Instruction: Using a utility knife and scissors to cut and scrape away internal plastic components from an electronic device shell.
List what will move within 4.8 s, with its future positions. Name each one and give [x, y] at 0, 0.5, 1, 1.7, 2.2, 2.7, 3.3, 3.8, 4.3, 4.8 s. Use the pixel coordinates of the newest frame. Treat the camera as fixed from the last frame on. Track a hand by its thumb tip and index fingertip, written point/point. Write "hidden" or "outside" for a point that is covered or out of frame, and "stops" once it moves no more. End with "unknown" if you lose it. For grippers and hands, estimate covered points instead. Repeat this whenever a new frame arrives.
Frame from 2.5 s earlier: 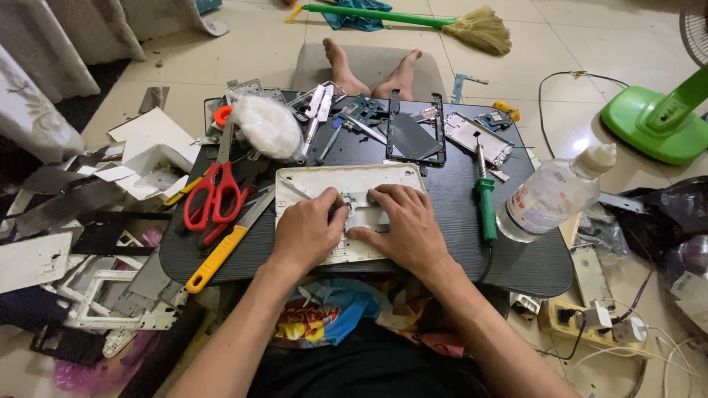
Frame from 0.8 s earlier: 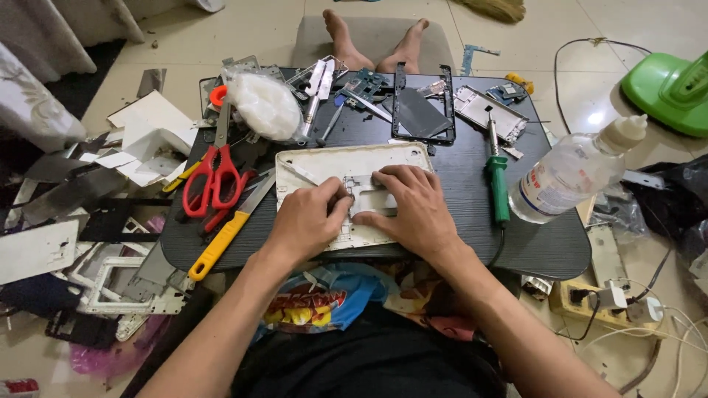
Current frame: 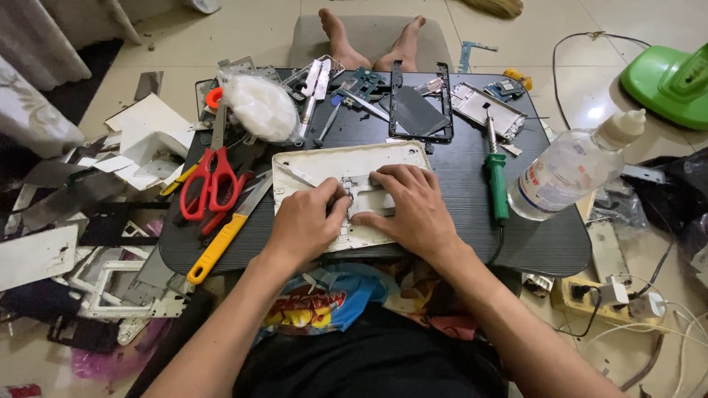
silver phone mid-frame plate: [373, 198] [387, 182] [378, 191] [373, 185] [373, 187] [377, 187] [376, 189] [370, 186] [363, 184] [363, 184]
folded black sandpaper with yellow backing: [169, 348] [169, 348] [169, 348] [169, 348] [169, 348] [183, 329] outside [321, 139] [394, 150] [394, 158]
left hand: [346, 202]/[342, 206] [324, 177]/[317, 177] [310, 181]/[307, 182] [321, 195]/[316, 190] [126, 248]/[115, 237] [206, 299]/[187, 307] [158, 180]/[166, 167] [377, 195]/[381, 197] [340, 202]/[343, 191] [217, 187]/[203, 176]
right hand: [353, 218]/[372, 174] [360, 195]/[393, 163] [352, 202]/[382, 177] [353, 205]/[378, 170] [354, 200]/[380, 171] [374, 188]/[385, 171] [387, 182]/[394, 172] [381, 155]/[341, 172] [398, 180]/[397, 166] [402, 163]/[403, 159]

